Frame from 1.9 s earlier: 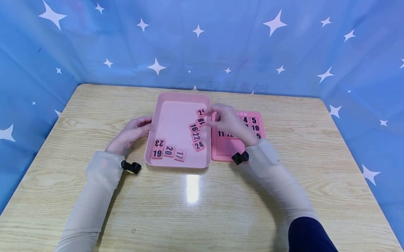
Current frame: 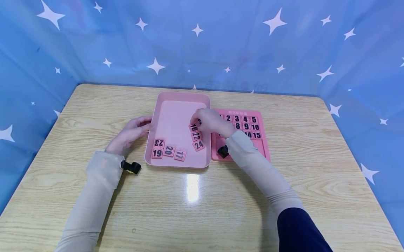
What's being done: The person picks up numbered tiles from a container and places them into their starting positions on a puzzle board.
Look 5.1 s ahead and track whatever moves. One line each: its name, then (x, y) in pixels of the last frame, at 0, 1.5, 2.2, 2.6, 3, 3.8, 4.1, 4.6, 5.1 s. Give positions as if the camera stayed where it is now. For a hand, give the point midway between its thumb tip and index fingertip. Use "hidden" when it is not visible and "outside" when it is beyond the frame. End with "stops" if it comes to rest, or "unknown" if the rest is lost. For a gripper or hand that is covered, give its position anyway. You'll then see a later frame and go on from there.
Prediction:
pink number 16 tile: (194, 128) (223, 139) (222, 146) (223, 146) (222, 142) stops
right hand: (199, 126) (230, 138) (228, 146) (229, 149) (227, 144) (225, 138) (206, 136) (182, 156) (183, 158)

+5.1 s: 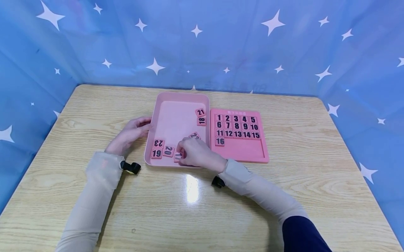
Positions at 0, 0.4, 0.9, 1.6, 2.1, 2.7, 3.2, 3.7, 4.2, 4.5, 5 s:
pink number 17 tile: (179, 156) (183, 150) (214, 143) (232, 150) (233, 150) (231, 145) (229, 142) stops
right hand: (183, 158) (188, 152) (218, 144) (238, 151) (239, 149) (237, 148) (237, 143) (220, 127) (204, 120) stops

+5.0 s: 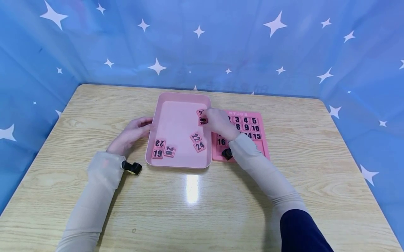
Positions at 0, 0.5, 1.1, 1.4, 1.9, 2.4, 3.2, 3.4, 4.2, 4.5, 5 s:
pink number 18 tile: (203, 121) (203, 122) (218, 122) (234, 133) (245, 144) (243, 146) (240, 143) (241, 144) hidden hidden (240, 143)
right hand: (208, 122) (207, 123) (223, 124) (239, 134) (249, 147) (247, 149) (250, 148) (250, 148) (218, 130) (206, 131) (194, 133)

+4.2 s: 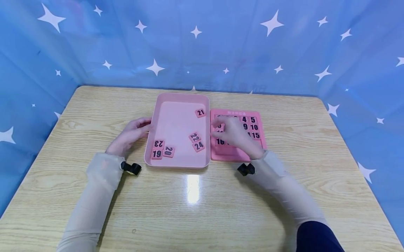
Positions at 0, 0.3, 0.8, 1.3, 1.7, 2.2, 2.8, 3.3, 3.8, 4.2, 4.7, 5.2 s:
pink number 19 tile: (157, 154) (157, 154) (157, 154) (157, 154) (157, 154) (157, 154) (157, 154) (157, 153) (164, 149) (182, 141) (211, 137) (237, 140)
right hand: (216, 130) (204, 131) (192, 133) (172, 143) (163, 154) (165, 155) (166, 157) (166, 157) (172, 152) (192, 144) (220, 141) (246, 142)

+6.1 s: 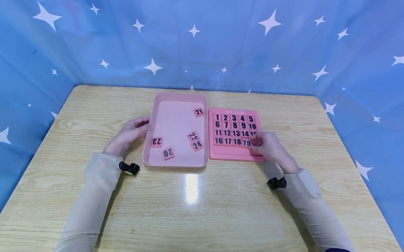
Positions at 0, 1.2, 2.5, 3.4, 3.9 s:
right hand: (256, 145) (247, 140) (174, 152) stops

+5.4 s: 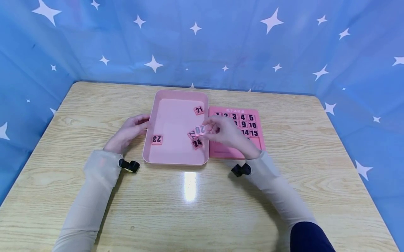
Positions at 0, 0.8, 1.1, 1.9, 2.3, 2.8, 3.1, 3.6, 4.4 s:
pink number 20 tile: (200, 130) (242, 131) (251, 134) (260, 144) (258, 144) (257, 144) (258, 144) (258, 142) (255, 141)
right hand: (208, 132) (250, 135) (259, 137) (269, 149) (267, 151) (264, 145) stops

